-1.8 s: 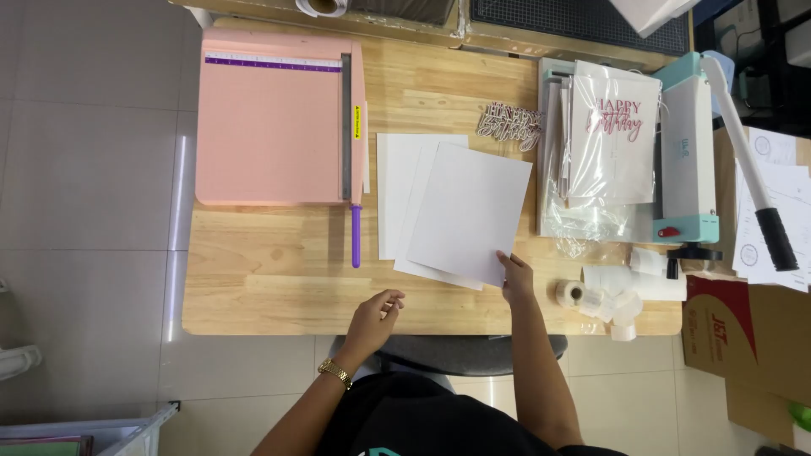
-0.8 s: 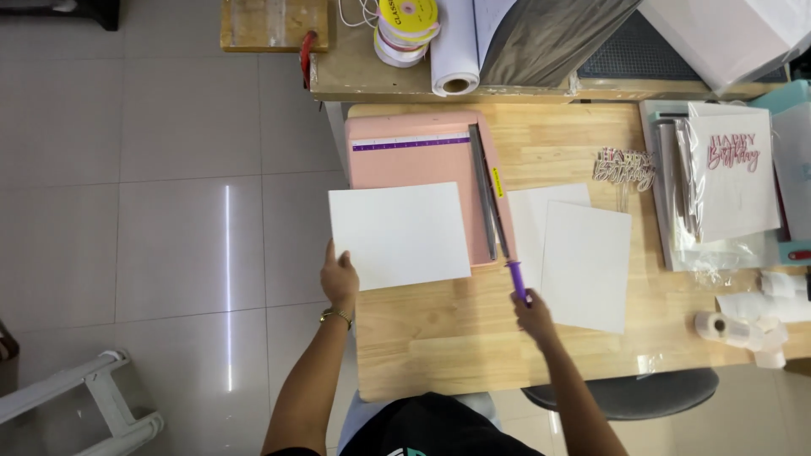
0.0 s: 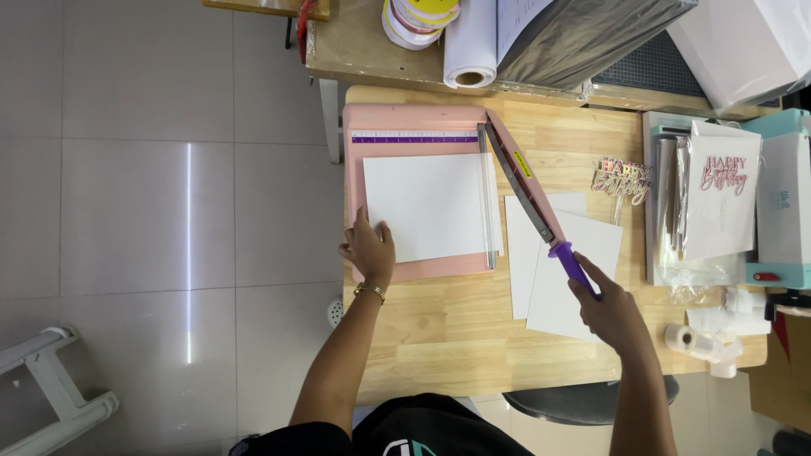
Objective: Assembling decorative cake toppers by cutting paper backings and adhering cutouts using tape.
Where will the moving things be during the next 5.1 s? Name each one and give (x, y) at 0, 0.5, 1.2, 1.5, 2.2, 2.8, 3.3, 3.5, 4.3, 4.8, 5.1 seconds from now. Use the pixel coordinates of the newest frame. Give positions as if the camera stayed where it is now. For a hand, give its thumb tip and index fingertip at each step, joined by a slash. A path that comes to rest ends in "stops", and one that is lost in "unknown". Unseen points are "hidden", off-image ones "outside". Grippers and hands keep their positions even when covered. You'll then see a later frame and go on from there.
white backing sheet: (430, 206) (433, 205) (432, 202) (431, 201) (429, 200) (429, 200) (428, 199) (429, 199) (429, 200) (423, 202) (347, 231)
pink paper cutter blade arm with purple handle: (536, 198) (538, 185) (534, 183) (532, 183) (529, 183) (530, 184) (530, 184) (530, 184) (513, 204) (501, 210) (506, 215)
left hand: (382, 225)/(365, 208) (391, 231)/(374, 188) (389, 229)/(372, 186) (388, 228)/(373, 187) (387, 227)/(372, 186) (387, 226)/(373, 186) (387, 225)/(373, 186) (387, 225)/(373, 186) (388, 227)/(374, 186) (383, 230)/(343, 191) (316, 278)/(302, 265)
right hand: (571, 285)/(575, 263) (577, 279)/(572, 246) (566, 275)/(568, 250) (563, 274)/(571, 252) (560, 272)/(568, 250) (560, 272)/(569, 251) (558, 272)/(567, 250) (559, 272)/(568, 251) (514, 302)/(521, 301) (492, 295)/(501, 295) (551, 310)/(558, 310)

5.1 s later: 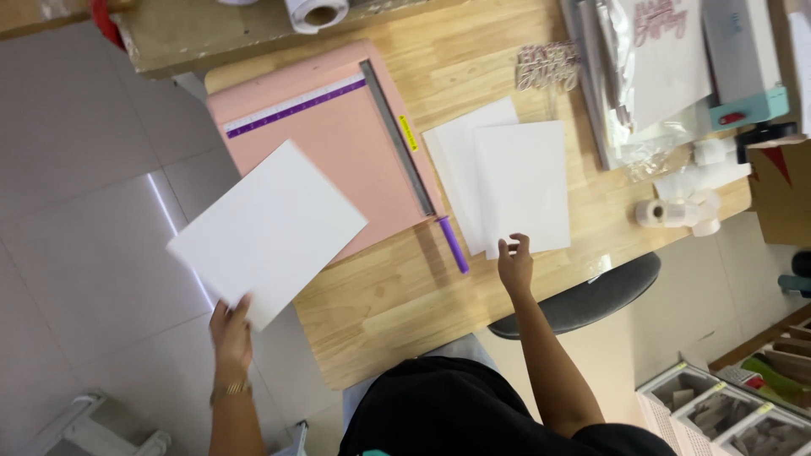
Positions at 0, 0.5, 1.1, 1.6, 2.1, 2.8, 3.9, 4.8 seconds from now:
white backing sheet: (269, 233) (478, 202) (523, 201) (523, 196) stops
gold Happy Birthday topper: (546, 67) (546, 67) (546, 67) (538, 63) (550, 129) (521, 182) (524, 184) (528, 182)
left hand: (250, 292)/(235, 282) (511, 272)/(502, 263) (546, 257)/(542, 249) (517, 248)/(514, 224) (513, 252)/(507, 227) (514, 255)/(509, 228) (516, 256)/(511, 229) (541, 211)/(532, 181)
right hand: (501, 240)/(510, 237) (604, 226)/(601, 222) (545, 104)/(546, 113) (550, 91)/(552, 87) (561, 158)/(566, 155) (528, 214)/(534, 213) (532, 214)/(538, 213) (549, 240)/(546, 232)

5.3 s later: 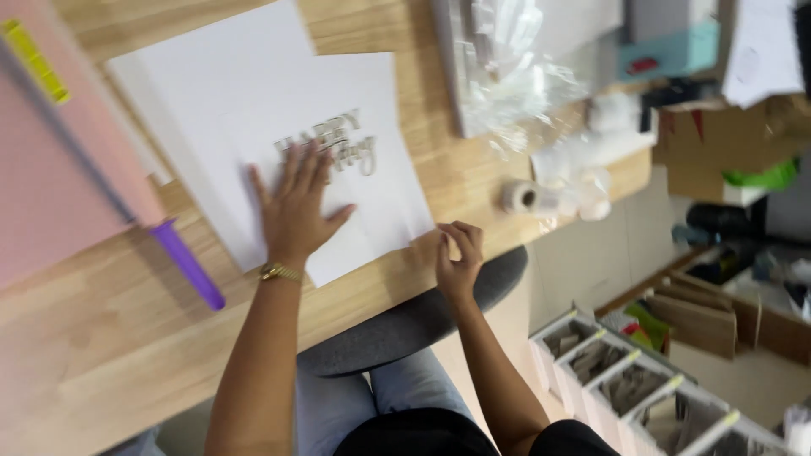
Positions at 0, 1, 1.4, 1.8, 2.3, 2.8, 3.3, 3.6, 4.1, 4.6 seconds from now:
roll of white sticker tape: (522, 198) (552, 204) (550, 200) (534, 201) (532, 200) (561, 194) (566, 191) (557, 194) (555, 191) (547, 189)
left hand: (351, 207)/(330, 151) (584, 248)/(584, 193) (543, 274)/(560, 230) (482, 285)/(495, 249) (460, 288)/(469, 252) (553, 227)/(558, 204) (564, 219)/(581, 184) (575, 243)/(583, 211) (571, 241)/(584, 217) (562, 224)/(581, 216)
right hand: (445, 237)/(440, 226) (602, 221)/(616, 211) (595, 224)/(607, 206) (552, 243)/(574, 216) (557, 233)/(578, 210) (562, 264)/(575, 233) (545, 265)/(576, 232) (586, 249)/(596, 229) (569, 238)/(584, 221) (573, 229)/(583, 225)

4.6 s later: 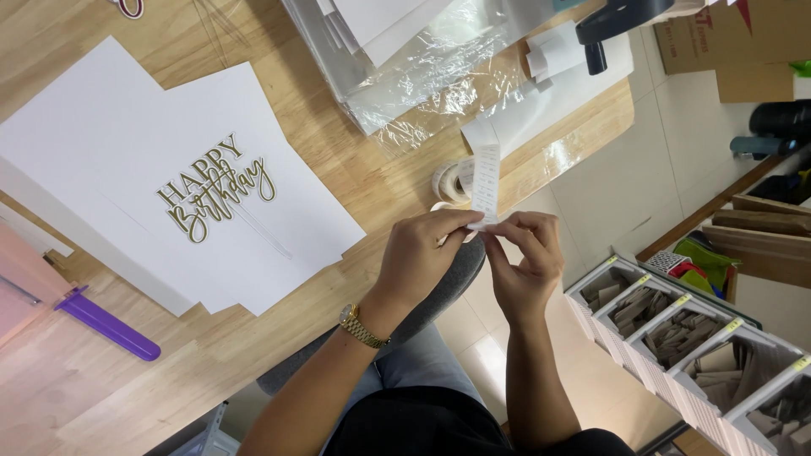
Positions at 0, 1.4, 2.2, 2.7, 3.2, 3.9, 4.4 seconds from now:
roll of white sticker tape: (456, 181) (434, 193) stops
left hand: (466, 226)/(482, 215) (280, 256)/(232, 212) stops
right hand: (484, 228)/(489, 225) (274, 236)/(274, 211) (264, 235)/(263, 210) (267, 239)/(261, 220) (268, 234)/(264, 212) (270, 232)/(280, 206) (259, 238)/(276, 211)

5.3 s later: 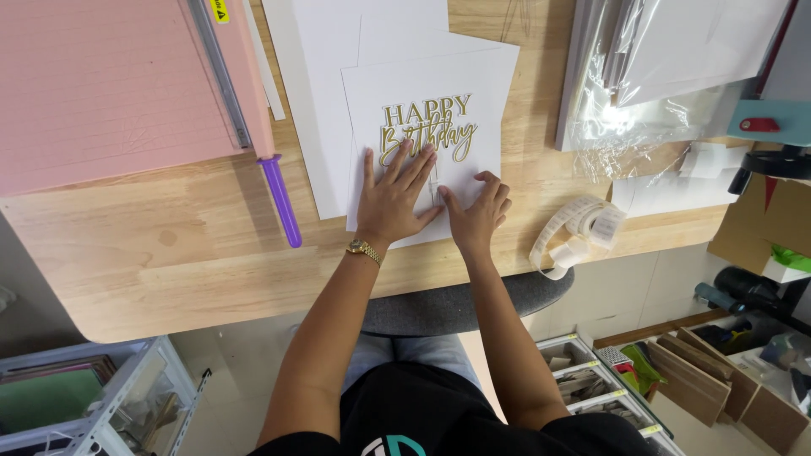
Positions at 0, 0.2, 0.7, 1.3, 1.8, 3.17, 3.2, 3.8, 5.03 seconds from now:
roll of white sticker tape: (588, 220) (588, 220) (603, 223) (594, 240) stops
clear plastic sleeve: hidden hidden hidden (654, 105) (673, 125) (637, 295) (609, 283) (451, 204) (461, 324)
right hand: (441, 187)/(477, 179) (439, 175)/(477, 170) (562, 207)/(587, 200) (639, 136)/(659, 96) (656, 161)/(657, 157) (683, 246)/(684, 254) (661, 240)/(663, 251) (565, 241)/(566, 241) (459, 339)/(474, 330)

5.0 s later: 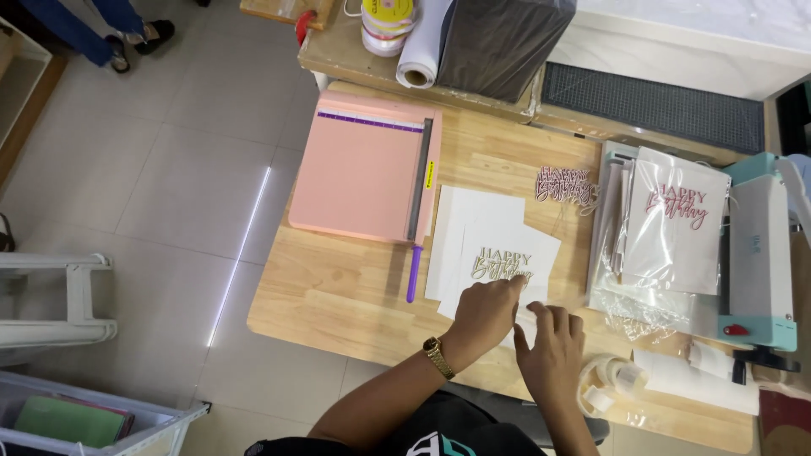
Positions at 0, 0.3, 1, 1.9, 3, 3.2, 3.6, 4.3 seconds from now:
clear plastic sleeve: (522, 301) (560, 299) (551, 299) (540, 303) (571, 299) (577, 301) (549, 304) (562, 286)
left hand: (509, 300)/(519, 289) (542, 308)/(557, 286) (568, 312)/(578, 295) (572, 336)/(588, 318) (585, 353)/(610, 349) (559, 367)/(608, 350) (522, 343)/(566, 304) (531, 332)/(563, 289)
right hand: (517, 327)/(528, 309) (557, 328)/(552, 329) (544, 339)/(533, 312) (528, 313)/(534, 304) (538, 282)/(545, 257) (533, 280)/(533, 244) (516, 307)/(518, 280) (531, 337)/(525, 296)

